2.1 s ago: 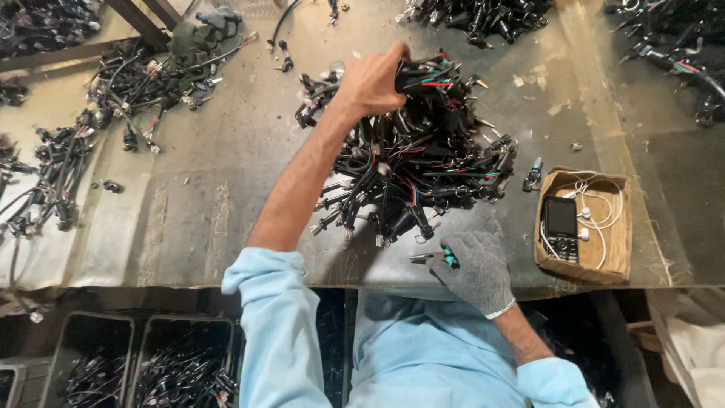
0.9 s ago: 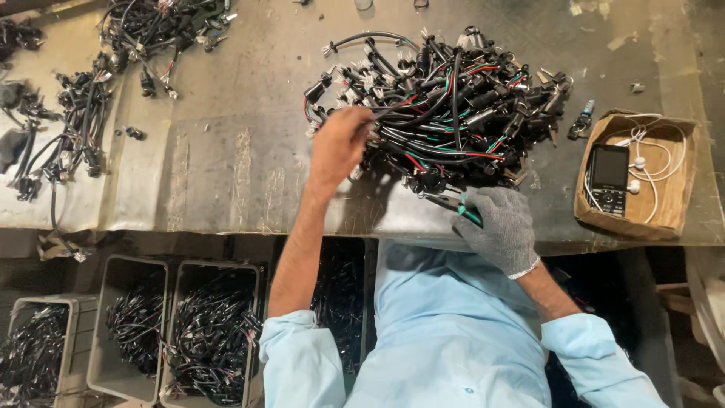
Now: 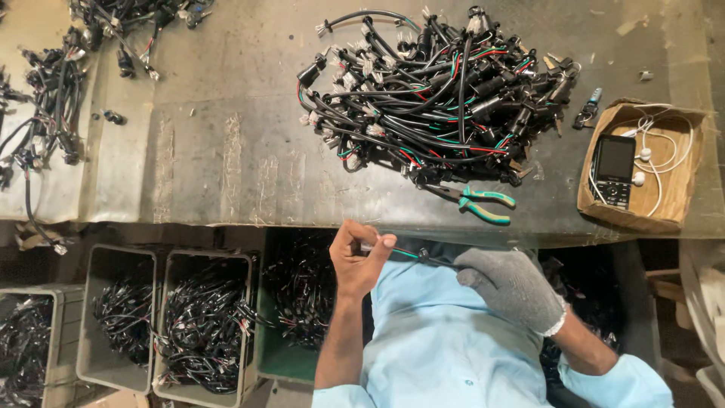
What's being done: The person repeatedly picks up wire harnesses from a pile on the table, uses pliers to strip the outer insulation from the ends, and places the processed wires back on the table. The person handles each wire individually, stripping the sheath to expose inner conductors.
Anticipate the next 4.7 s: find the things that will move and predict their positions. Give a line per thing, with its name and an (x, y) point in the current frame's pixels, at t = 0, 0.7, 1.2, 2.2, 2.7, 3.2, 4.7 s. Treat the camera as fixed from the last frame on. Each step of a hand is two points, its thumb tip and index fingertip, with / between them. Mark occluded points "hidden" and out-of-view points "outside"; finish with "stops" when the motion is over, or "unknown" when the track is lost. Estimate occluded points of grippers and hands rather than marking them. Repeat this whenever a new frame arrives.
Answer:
green-handled needle-nose pliers: (469, 199) (469, 199) (469, 199) (469, 199) (464, 278) (467, 278) (453, 272)
black ignition switch wire harness: (425, 258) (507, 232) (532, 239) (480, 207) (483, 225) (493, 237) (477, 215)
left hand: (396, 235)/(377, 241) (452, 281)/(448, 258) (454, 279)/(449, 262) (437, 256)/(440, 244) (442, 278)/(433, 260) (441, 280)/(441, 267) (430, 265)/(421, 247)
right hand: (458, 276)/(457, 261) (470, 261)/(461, 252) (458, 276)/(470, 263) (461, 255)/(479, 222) (455, 285)/(459, 274) (462, 284)/(456, 272) (443, 282)/(450, 265)

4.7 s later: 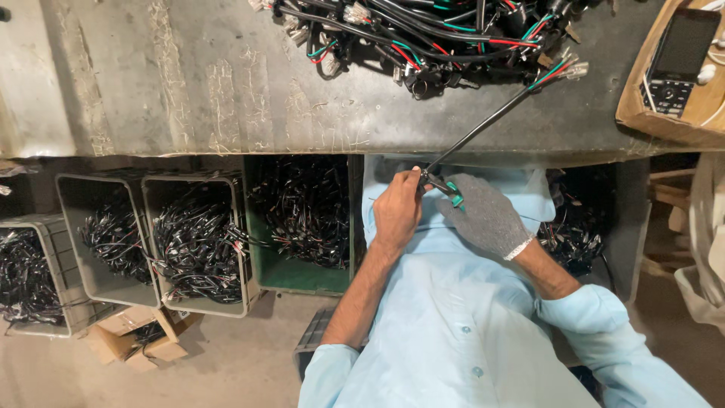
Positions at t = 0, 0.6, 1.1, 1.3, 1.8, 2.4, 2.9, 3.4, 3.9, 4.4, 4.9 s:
green-handled needle-nose pliers: (452, 194) (463, 196) (448, 194) (458, 183) (484, 119) (487, 118) (487, 118) (487, 118) (487, 118) (487, 118) (483, 129)
black ignition switch wire harness: (485, 125) (505, 145) (474, 131) (373, 200) hidden hidden hidden hidden hidden hidden hidden
black ignition switch wire harness: hidden hidden hidden hidden hidden (445, 162) (439, 183) (475, 126) (524, 133) (509, 130) (482, 115)
left hand: (425, 186)/(416, 166) (428, 197)/(435, 186) (432, 188)/(419, 174) (357, 192)/(337, 183) (341, 84)/(335, 63) (414, 174)/(414, 156) (410, 171)/(390, 174) (434, 200)/(424, 161) (444, 199)/(448, 184) (448, 195)/(453, 180) (425, 177)/(428, 162)
right hand: (440, 206)/(449, 186) (453, 201)/(448, 186) (432, 207)/(444, 192) (442, 191)/(448, 170) (467, 126)/(486, 97) (477, 170)/(475, 153) (461, 208)/(459, 186) (476, 186)/(461, 173) (454, 202)/(453, 187) (457, 192)/(462, 177) (461, 169)/(493, 129)

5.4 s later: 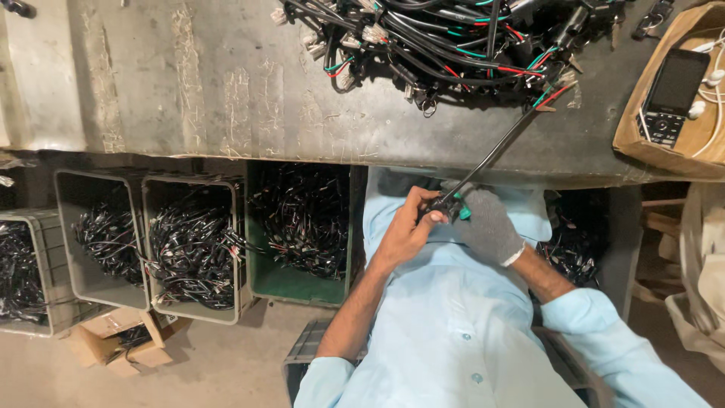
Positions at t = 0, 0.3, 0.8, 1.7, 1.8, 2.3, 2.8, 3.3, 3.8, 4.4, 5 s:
green-handled needle-nose pliers: (461, 209) (469, 207) (463, 216) (465, 210) (464, 207) (491, 141) (501, 140) stops
black ignition switch wire harness: (496, 151) (506, 156) (499, 147) (511, 174) (510, 172) hidden hidden hidden hidden hidden hidden
black ignition switch wire harness: hidden hidden hidden hidden hidden hidden outside (474, 170) (453, 199) (509, 177) (515, 168)
left hand: (439, 212)/(438, 198) (436, 210)/(443, 205) (442, 207)/(430, 187) (431, 209)/(440, 198) (432, 212)/(434, 195) (349, 200)/(314, 188) outside (429, 182)/(428, 161) (427, 196)/(410, 192) (453, 220)/(454, 201) (451, 226)/(452, 208)
right hand: (451, 213)/(449, 188) (463, 212)/(457, 202) (451, 227)/(465, 216) (454, 221)/(450, 208) (450, 218)/(446, 203) (471, 154)/(487, 122) (502, 152)/(531, 117) (510, 179)/(506, 163) (471, 221)/(467, 198) (472, 213)/(469, 203) (460, 221)/(465, 208)

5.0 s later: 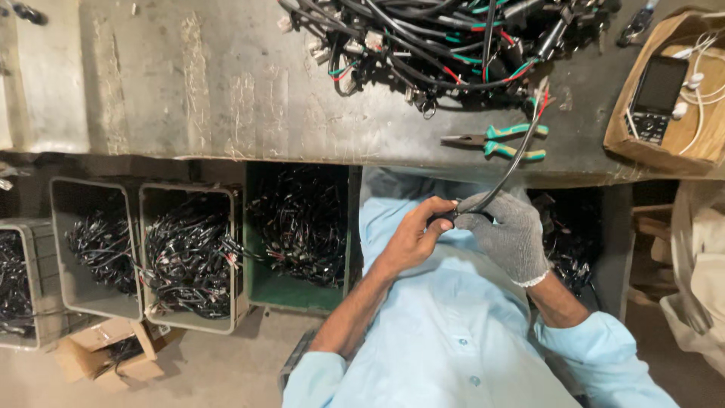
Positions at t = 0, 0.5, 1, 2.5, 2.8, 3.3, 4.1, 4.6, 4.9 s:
green-handled needle-nose pliers: (493, 142) (493, 142) (499, 198) (467, 221) (466, 219) (462, 215) (459, 214) (457, 207) (467, 209)
black ignition switch wire harness: (512, 167) (504, 150) (484, 144) (496, 156) (496, 154) (494, 153) (492, 154) (495, 153) (508, 150)
left hand: (450, 225)/(452, 208) (453, 220)/(458, 204) (443, 210)/(435, 185) (448, 215)/(432, 196) (448, 214)/(433, 195) (435, 212)/(430, 190) (428, 205)/(427, 183) (438, 207)/(430, 188) (446, 208)/(438, 192)
right hand: (460, 219)/(464, 206) (462, 210)/(465, 202) (471, 189)/(489, 175) (460, 232)/(467, 220) (457, 231)/(464, 215) (451, 227)/(462, 214) (444, 223)/(456, 211) (447, 216)/(453, 198) (455, 219)/(462, 203)

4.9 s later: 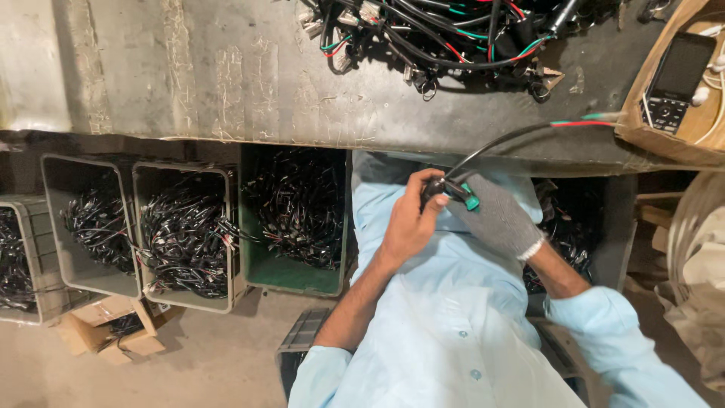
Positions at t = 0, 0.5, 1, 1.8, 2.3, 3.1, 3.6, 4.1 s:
green-handled needle-nose pliers: (466, 196) (459, 180) (489, 126) stops
black ignition switch wire harness: (511, 135) (419, 105) hidden hidden hidden hidden hidden hidden
black ignition switch wire harness: hidden hidden hidden (458, 184) (470, 188) (517, 153) (528, 156) (536, 161)
left hand: (443, 196)/(436, 178) (398, 182)/(381, 167) (394, 131)/(389, 113) (450, 191)/(439, 176) (450, 190)/(453, 187) (451, 205)/(453, 186) stops
right hand: (452, 207)/(460, 190) (457, 188)/(461, 170) (470, 137)/(492, 111) (488, 196)/(484, 183) (473, 212)/(472, 175) (470, 198)/(470, 182) (466, 204)/(472, 190) (466, 203)/(470, 192)

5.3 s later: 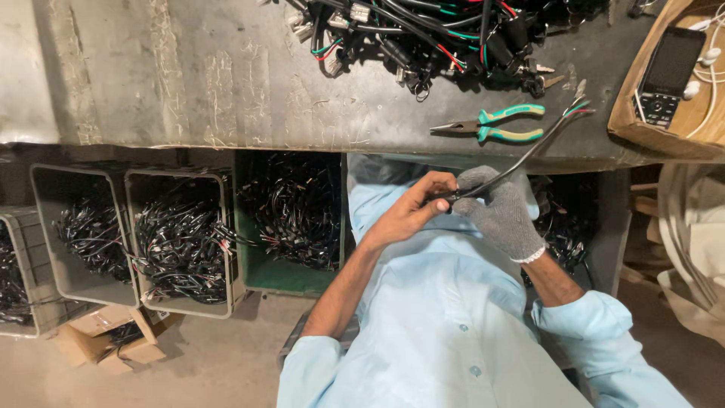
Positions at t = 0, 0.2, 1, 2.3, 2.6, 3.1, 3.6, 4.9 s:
green-handled needle-nose pliers: (486, 127) (486, 127) (454, 196) (459, 204) (452, 195) (463, 198) (455, 186) (496, 120)
black ignition switch wire harness: (519, 162) (518, 145) (490, 140) (500, 147) (499, 142) (528, 154) (484, 120) hidden
left hand: (450, 204)/(456, 186) (451, 201)/(455, 186) (436, 211)/(426, 188) (433, 199)/(426, 177) (434, 191)/(423, 168) (433, 196)/(438, 186) (428, 192)/(415, 174) outside
right hand: (458, 207)/(463, 188) (459, 196)/(464, 183) (447, 203)/(444, 176) (445, 217)/(460, 206) (442, 208)/(450, 194) (452, 208)/(451, 193) (446, 197)/(453, 176) (476, 124)/(504, 89)

